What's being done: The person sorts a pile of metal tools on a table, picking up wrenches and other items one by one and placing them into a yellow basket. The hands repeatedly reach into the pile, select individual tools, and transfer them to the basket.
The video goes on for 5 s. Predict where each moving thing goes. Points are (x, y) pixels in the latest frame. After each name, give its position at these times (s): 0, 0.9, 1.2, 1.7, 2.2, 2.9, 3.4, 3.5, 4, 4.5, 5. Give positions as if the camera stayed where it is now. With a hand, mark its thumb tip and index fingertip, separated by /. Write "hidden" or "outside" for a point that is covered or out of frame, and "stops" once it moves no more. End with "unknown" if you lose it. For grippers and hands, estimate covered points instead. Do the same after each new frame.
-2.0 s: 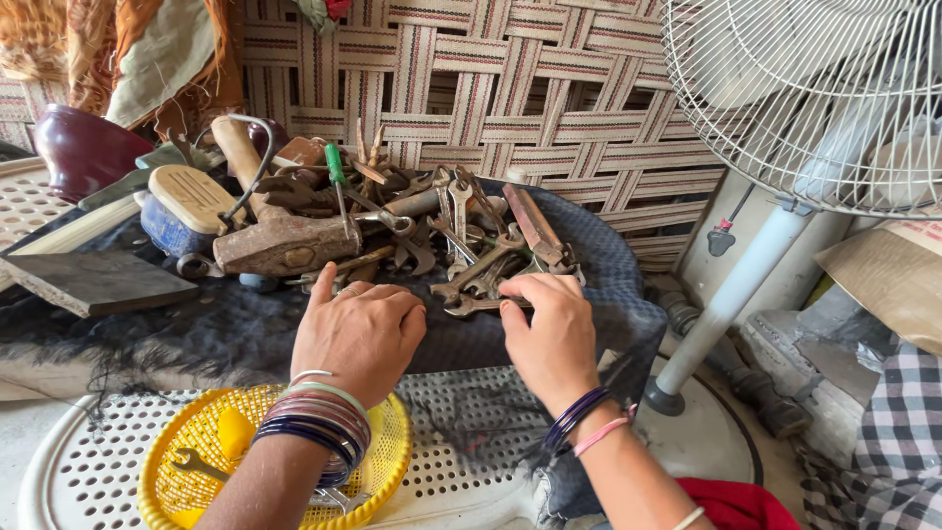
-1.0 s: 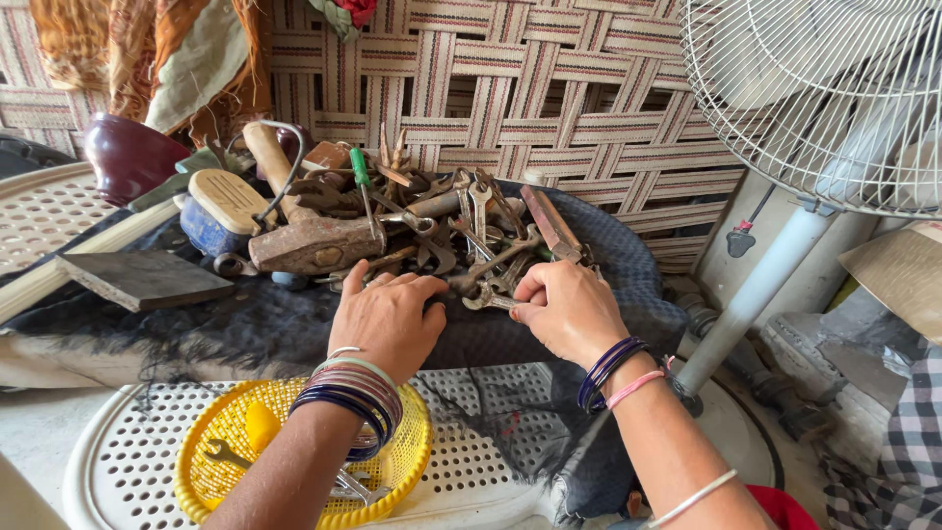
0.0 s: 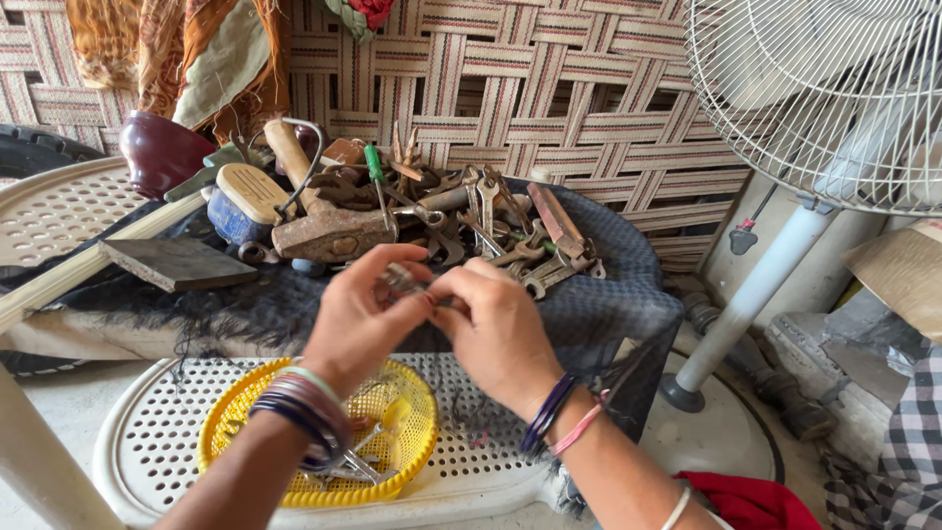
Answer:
small steel open-ended wrench: (419, 291) (354, 440) (364, 433) (369, 432) (361, 459) hidden hidden hidden hidden hidden hidden
left hand: (425, 299)/(427, 264) (336, 412)/(349, 421) (324, 404)/(337, 413) (323, 398)/(336, 410) (322, 407)/(327, 414) (405, 406)/(417, 425) (435, 325)/(450, 358) (420, 275)/(446, 297) (412, 284)/(420, 248) (429, 296)/(435, 257) (451, 293)/(435, 282)
right hand: (437, 309)/(434, 293) (387, 453)/(378, 439) (410, 446)/(402, 434) (417, 433)/(410, 420) (398, 448)/(394, 437) (404, 419)/(400, 428) (456, 328)/(448, 342) (475, 287)/(464, 298) (481, 310)/(492, 267) (483, 310)/(488, 294) unknown

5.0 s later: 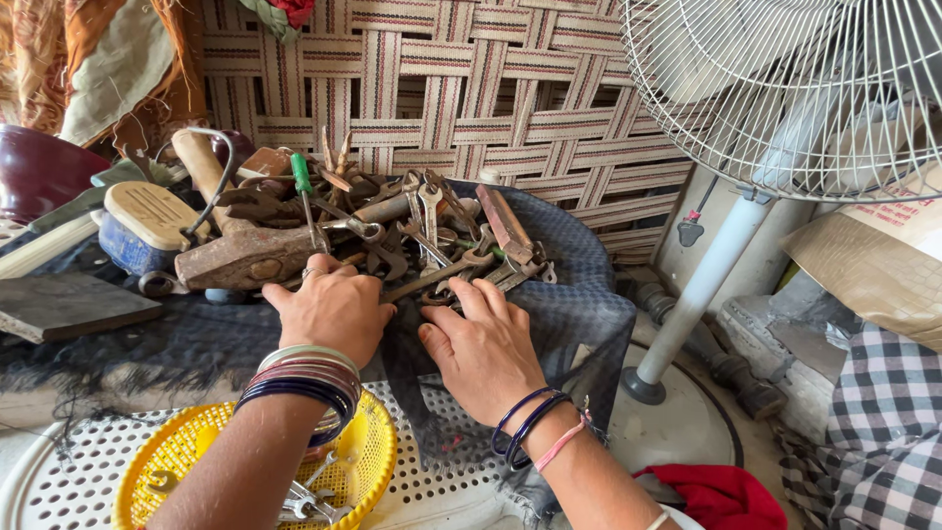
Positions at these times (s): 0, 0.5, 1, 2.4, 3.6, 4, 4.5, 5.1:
long rusty open-ended wrench: (437, 275) (424, 280) (412, 283) (316, 310) (273, 477) (292, 467) (303, 477) hidden
left hand: (388, 315)/(370, 303) (385, 313)/(360, 286) (382, 295)/(359, 290) (246, 284)/(246, 295) (201, 454)/(216, 461) (217, 441)/(232, 453) (226, 453)/(247, 464) (272, 445)/(298, 459)

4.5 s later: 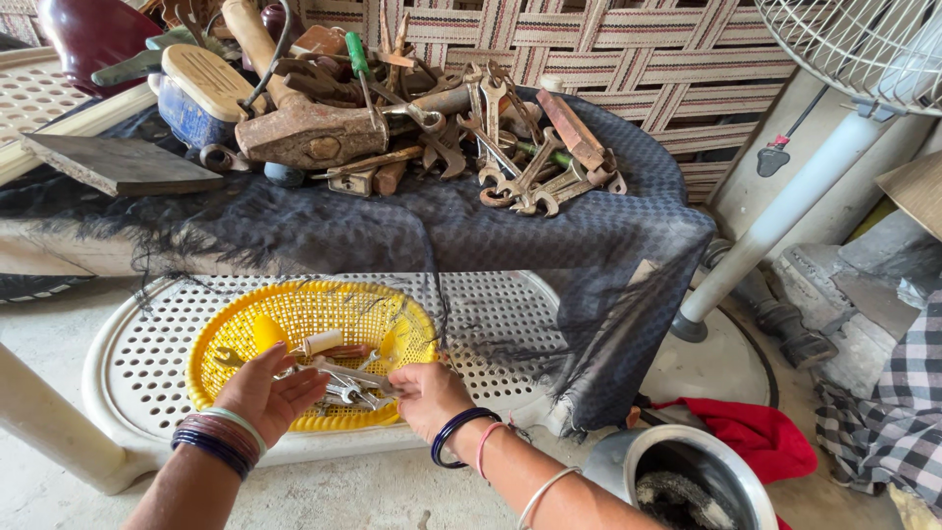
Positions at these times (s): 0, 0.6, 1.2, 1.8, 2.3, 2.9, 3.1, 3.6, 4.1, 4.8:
left hand: (280, 346)/(298, 358) (327, 338)/(350, 355) (407, 354)/(388, 390) (400, 146)/(399, 117) (414, 205)/(407, 202) (489, 207)/(492, 168) (515, 209)/(515, 177) (507, 215)/(516, 186) (504, 212)/(518, 181) (495, 209)/(515, 185)
right hand: (401, 404)/(390, 381) (389, 418)/(378, 386) (449, 348)/(439, 357) (527, 180)/(517, 159) (487, 217)/(489, 208) (514, 209)/(514, 186) (533, 206)/(552, 183) (521, 224)/(549, 201) (528, 218)/(555, 204) (539, 214)/(546, 196)

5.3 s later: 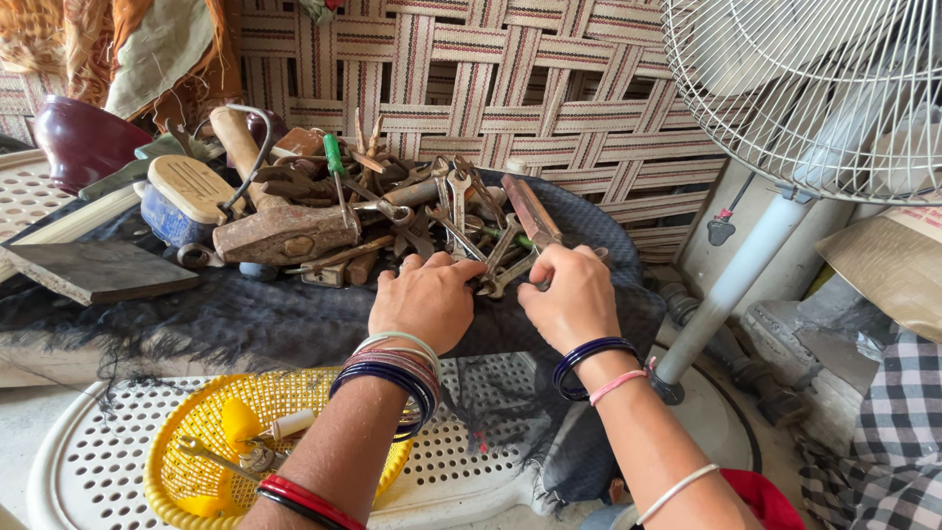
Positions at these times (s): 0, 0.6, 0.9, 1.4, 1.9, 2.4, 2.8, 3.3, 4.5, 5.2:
silver open-ended wrench: (567, 262) (574, 273) (560, 267) (389, 330) (347, 410) (344, 441) (337, 443) (328, 453) hidden hidden
left hand: (463, 290)/(479, 266) (468, 295)/(461, 283) (441, 344)/(439, 297) (335, 425)/(381, 371) (308, 431)/(308, 412) (304, 448)/(316, 410) (287, 430)/(291, 412) (279, 430)/(279, 424) (364, 429)/(382, 434) (414, 275)/(480, 310)
right hand: (525, 289)/(539, 283) (573, 284)/(588, 267) (552, 298)/(571, 273) (445, 354)/(447, 337) (396, 423)/(397, 412) (388, 445)/(386, 434) (377, 438)/(376, 428) (376, 429)/(372, 423) (389, 425)/(373, 439) (514, 253)/(488, 254)

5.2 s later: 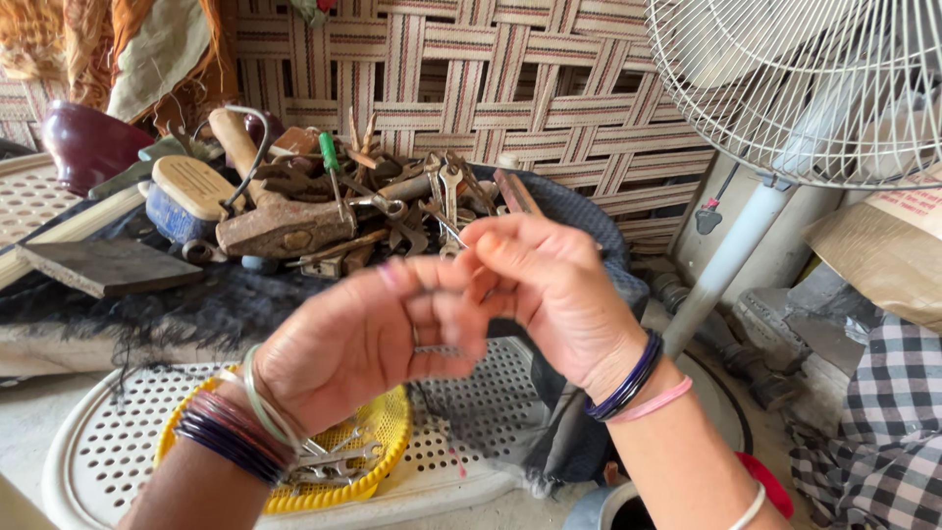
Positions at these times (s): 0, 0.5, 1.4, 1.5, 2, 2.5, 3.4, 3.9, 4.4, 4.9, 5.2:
left hand: (398, 261)/(461, 293) (421, 234)/(410, 196) (409, 283)/(404, 273) (411, 285)/(408, 265) (468, 275)/(481, 252) (461, 285)/(484, 255) (460, 283)/(481, 256) (468, 287)/(476, 261) stops
right hand: (493, 241)/(470, 243) (455, 260)/(465, 206) (477, 286)/(490, 265) (478, 286)/(489, 268) (481, 287)/(491, 264) (480, 292)/(504, 279) (497, 280)/(503, 281) (474, 287)/(483, 269) (478, 287)/(491, 283) (481, 281)/(488, 274) (485, 278)/(495, 271)

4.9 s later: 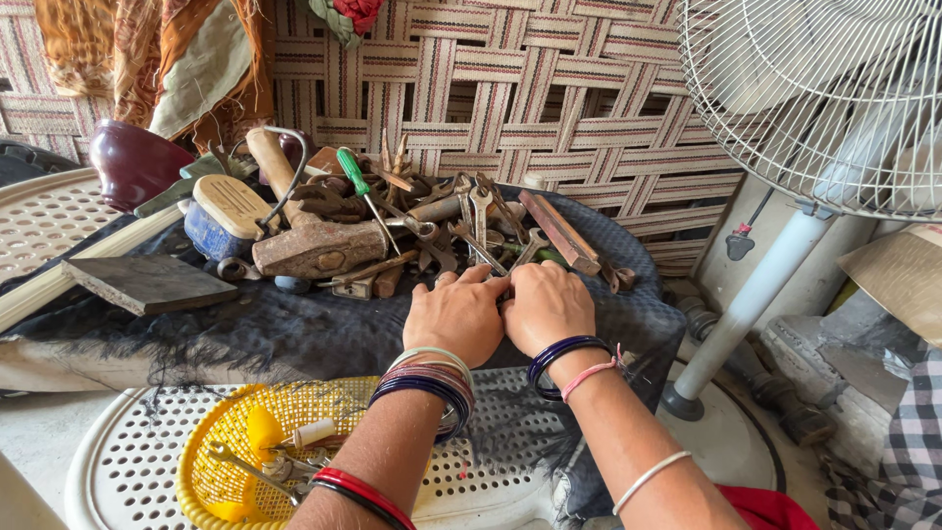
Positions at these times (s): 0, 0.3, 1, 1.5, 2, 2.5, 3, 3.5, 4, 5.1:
dull steel open-ended wrench: hidden hidden hidden hidden (566, 278) (545, 244) (402, 342) (375, 423) (358, 452) (350, 465)
left hand: (498, 307)/(507, 283) (502, 305)/(506, 282) (487, 306)/(506, 279) (480, 309)/(505, 282) (479, 307)/(498, 280) (440, 312)/(444, 275) (336, 318)/(351, 318) (318, 413)/(335, 419) (307, 443)/(323, 440) (279, 425)/(308, 440)
right hand: (510, 302)/(517, 294) (514, 299)/(524, 292) (517, 299)/(525, 287) (534, 293)/(537, 292) (564, 276)/(561, 270) (585, 259)/(582, 248) (462, 355)/(455, 337) (428, 418)/(421, 406) (399, 450)/(396, 444) (382, 465)/(378, 459)

